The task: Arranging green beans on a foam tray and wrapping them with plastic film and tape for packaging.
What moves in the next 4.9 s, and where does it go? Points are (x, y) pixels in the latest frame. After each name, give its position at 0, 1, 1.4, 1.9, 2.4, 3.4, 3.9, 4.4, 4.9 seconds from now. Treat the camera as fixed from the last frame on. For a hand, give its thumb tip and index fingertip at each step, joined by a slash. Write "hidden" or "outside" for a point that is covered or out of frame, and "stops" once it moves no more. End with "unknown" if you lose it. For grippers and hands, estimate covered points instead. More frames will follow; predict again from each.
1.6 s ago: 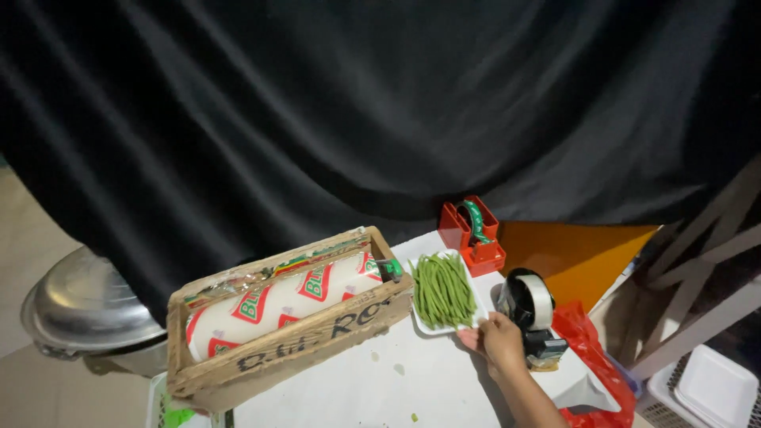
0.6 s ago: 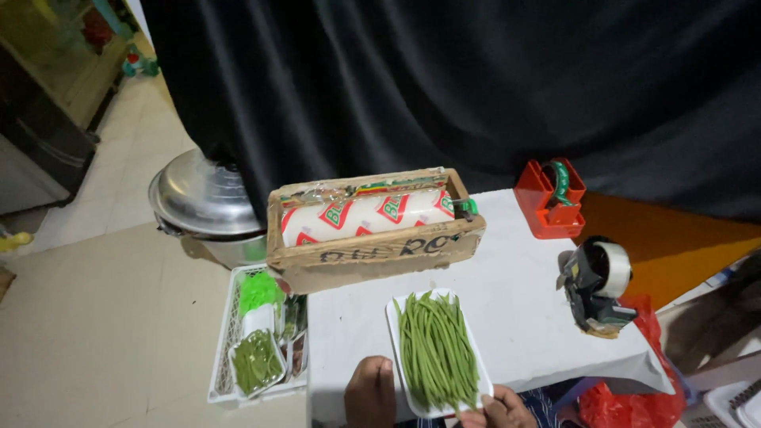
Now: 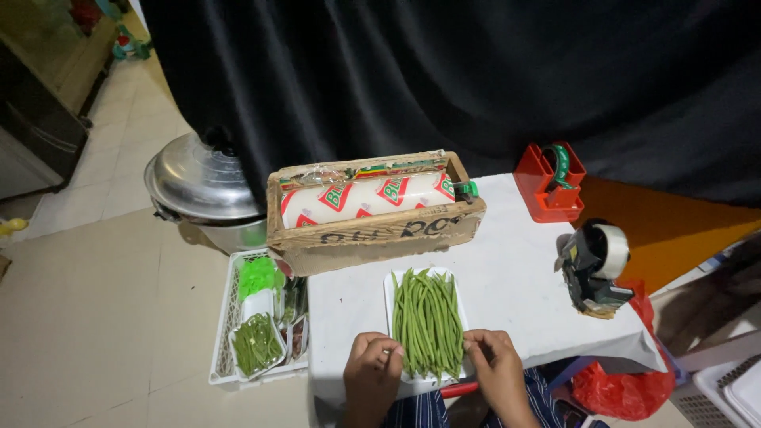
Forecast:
left hand: (398, 349)/(399, 352) (402, 349)/(399, 338) (403, 350)/(398, 339) (404, 347)/(399, 339) (404, 347)/(399, 341) (400, 346)/(401, 333) (402, 347)/(401, 337) (400, 345)/(402, 337) (391, 345)/(395, 337)
right hand: (470, 345)/(464, 336) (453, 323)/(457, 335) (423, 334)/(436, 346) (442, 334)/(452, 350) (445, 321)/(451, 335) (459, 313)/(456, 314) (459, 307)/(458, 316) (464, 304)/(462, 313) (471, 322)/(467, 327)

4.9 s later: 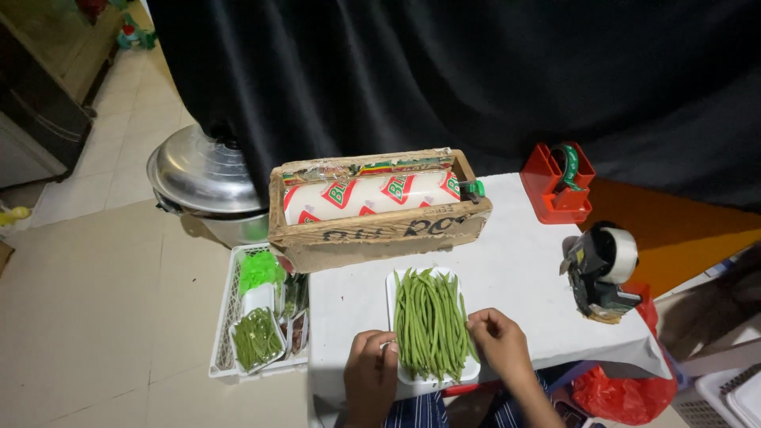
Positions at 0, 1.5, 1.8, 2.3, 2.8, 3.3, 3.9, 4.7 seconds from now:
right hand: (472, 324)/(468, 329) (476, 340)/(469, 328) (475, 342)/(467, 326) (480, 337)/(467, 329) (468, 339)/(466, 328) (485, 344)/(478, 339) (479, 341)/(471, 336) (470, 326)/(467, 323)

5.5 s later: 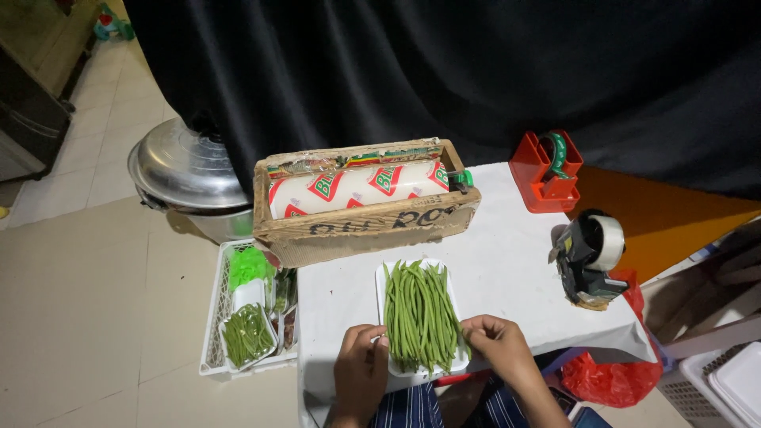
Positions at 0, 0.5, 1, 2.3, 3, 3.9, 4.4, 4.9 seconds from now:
left hand: (382, 338)/(387, 330) (382, 338)/(385, 330) (383, 340)/(385, 331) (382, 341)/(387, 332) (381, 337)/(386, 328) (430, 299)/(425, 307) (440, 298)/(429, 311) (435, 296)/(423, 302)
right hand: (468, 330)/(459, 329) (467, 335)/(455, 330) (425, 317)/(422, 318) (450, 323)/(449, 325) (465, 312)/(463, 323) (478, 302)/(472, 292) stops

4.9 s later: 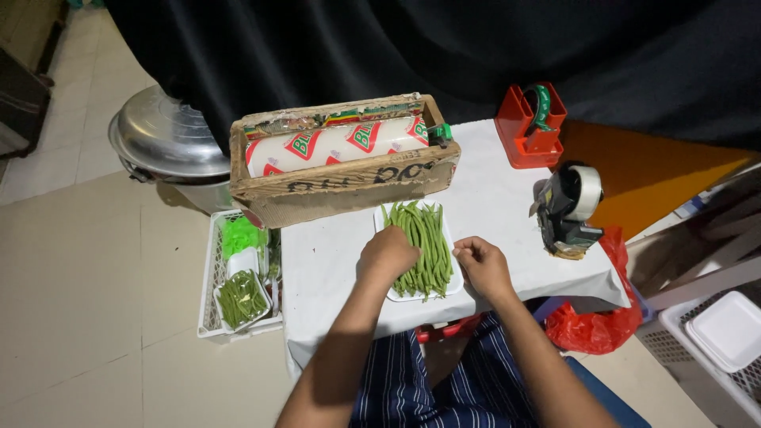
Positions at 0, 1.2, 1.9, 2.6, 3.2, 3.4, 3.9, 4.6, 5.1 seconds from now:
white foam tray of green beans: (419, 250) (419, 250) (419, 250) (419, 250) (405, 256) (396, 263) (385, 263) (380, 259) (377, 256)
wooden film dispenser box: (344, 164) (344, 164) (344, 164) (343, 161) (337, 160) (354, 160) (388, 159) stops
roll of clear plastic film: (337, 145) (337, 145) (337, 145) (337, 145) (331, 143) (348, 141) (384, 143) stops
left hand: (413, 249)/(403, 256) (420, 253)/(411, 260) (400, 237)/(401, 228) (356, 173)/(352, 160) (362, 172)/(362, 159) (379, 171)/(380, 158) (414, 173)/(414, 161) (314, 103)/(314, 109) (329, 99)/(323, 113)
right hand: (458, 255)/(454, 251) (460, 255)/(455, 251) (459, 254)/(454, 251) (461, 253)/(455, 251) (447, 266)/(439, 261) (440, 273)/(432, 268) (422, 271)/(417, 266) (423, 261)/(418, 266) (421, 259)/(416, 263)

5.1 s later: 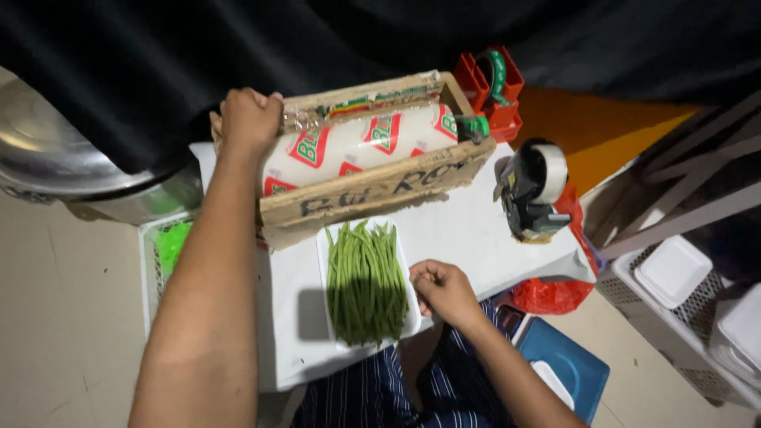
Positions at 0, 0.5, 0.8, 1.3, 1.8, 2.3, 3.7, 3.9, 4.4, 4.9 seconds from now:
roll of clear plastic film: (357, 144) (359, 147) (357, 147) (341, 149) (344, 150) (341, 151) (356, 147) (368, 152) (363, 161) (408, 142)
left hand: (277, 95)/(272, 113) (259, 101)/(270, 100) (258, 101)/(262, 102) (264, 64)/(266, 66) (243, 53)/(243, 55) (232, 45)/(233, 47) (283, 29)/(286, 57) (364, 87)/(337, 91) (429, 117)/(433, 109) (397, 81)/(414, 74)
right hand: (414, 275)/(408, 279) (414, 275)/(411, 280) (426, 262)/(420, 267) (408, 130)/(399, 135) (451, 136)/(443, 130) (430, 138)/(433, 135) (455, 77)/(460, 72) (454, 103)/(443, 104) (421, 104)/(431, 101) (441, 238)/(438, 240)

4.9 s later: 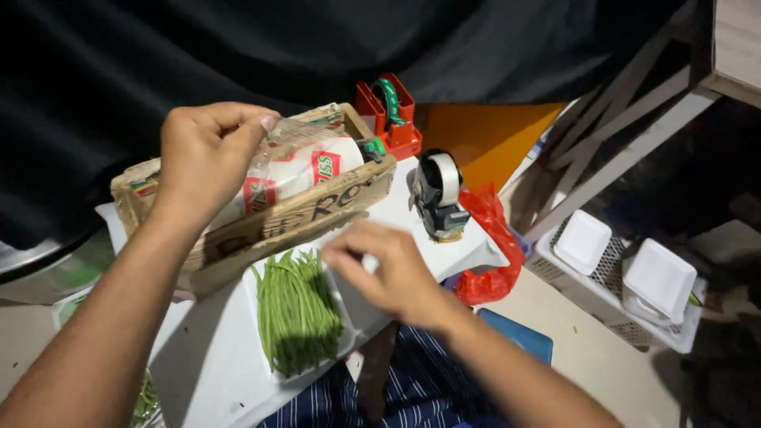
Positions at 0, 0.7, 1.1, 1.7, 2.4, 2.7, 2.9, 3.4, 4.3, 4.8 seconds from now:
white foam tray of green beans: (297, 313) (299, 313) (301, 313) (334, 327) (306, 261) (300, 251) (306, 254) (308, 254) (314, 264) (303, 249)
roll of clear plastic film: (283, 176) (267, 184) (264, 188) (258, 192) (239, 181) (251, 180) (259, 184) (205, 210) (104, 260) (134, 248)
left hand: (264, 124)/(277, 116) (278, 122)/(292, 125) (288, 128)/(299, 133) (285, 127)/(271, 161) (264, 111)/(275, 137) (271, 115)/(286, 147) (281, 118)/(302, 147) (308, 125)/(297, 166) (365, 179)/(342, 201) (383, 218)/(347, 229)
right hand: (325, 258)/(323, 261) (353, 341)/(347, 323) (345, 343)/(341, 319) (392, 353)/(388, 324) (361, 296)/(355, 268) (356, 286)/(352, 258) (359, 288)/(355, 261) (359, 287)/(362, 261) (357, 247)/(357, 254) (348, 233)/(329, 227)

